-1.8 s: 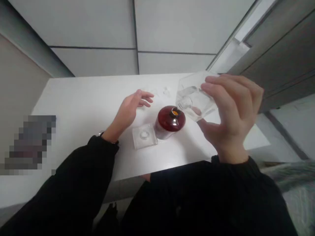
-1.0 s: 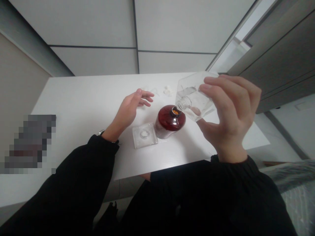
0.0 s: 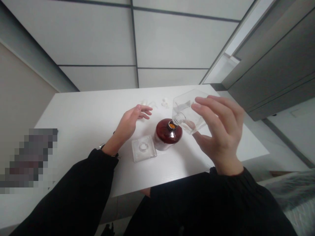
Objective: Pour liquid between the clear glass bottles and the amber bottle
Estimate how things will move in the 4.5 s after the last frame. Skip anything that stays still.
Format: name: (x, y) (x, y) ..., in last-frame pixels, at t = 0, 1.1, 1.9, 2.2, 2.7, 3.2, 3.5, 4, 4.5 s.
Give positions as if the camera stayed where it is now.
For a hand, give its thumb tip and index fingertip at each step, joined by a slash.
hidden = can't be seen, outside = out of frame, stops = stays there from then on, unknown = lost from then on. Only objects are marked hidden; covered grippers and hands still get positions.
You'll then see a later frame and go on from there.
right hand: (192, 119)/(190, 104) (193, 119)/(191, 106) (186, 126)/(194, 106) (188, 123)/(193, 106) (190, 121)/(191, 106) (194, 117)/(191, 107) stops

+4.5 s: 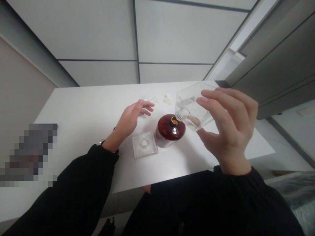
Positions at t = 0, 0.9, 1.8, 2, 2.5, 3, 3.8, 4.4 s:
right hand: (198, 113)/(195, 101) (195, 115)/(196, 100) (195, 117)/(194, 100) (192, 118)/(193, 100) (192, 116)/(194, 100) (192, 117)/(192, 99) (194, 118)/(194, 99) (194, 119)/(195, 99)

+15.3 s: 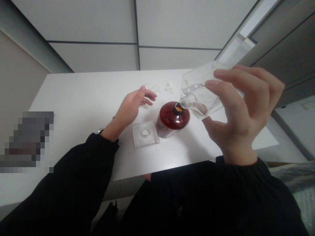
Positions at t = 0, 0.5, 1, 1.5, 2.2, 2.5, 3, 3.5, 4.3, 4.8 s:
right hand: (206, 101)/(205, 80) (206, 102)/(202, 79) (206, 103)/(205, 81) (208, 102)/(202, 79) (208, 103)/(200, 81) (207, 101)/(203, 84) (209, 101)/(203, 83) (207, 99)/(203, 83) (208, 102)/(200, 87) (208, 101)/(200, 88)

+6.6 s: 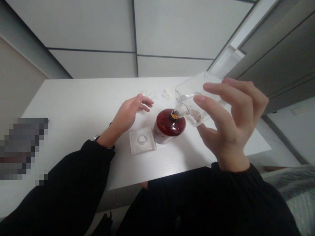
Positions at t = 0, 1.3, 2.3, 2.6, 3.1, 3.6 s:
clear square glass bottle: (198, 98) (201, 96) (203, 94) (203, 93) (205, 92) (202, 94)
right hand: (198, 109)/(191, 101) (206, 111)/(191, 96) (206, 107)/(195, 91) (207, 107)/(200, 88) (268, 91)/(218, 79) (206, 110)/(193, 96)

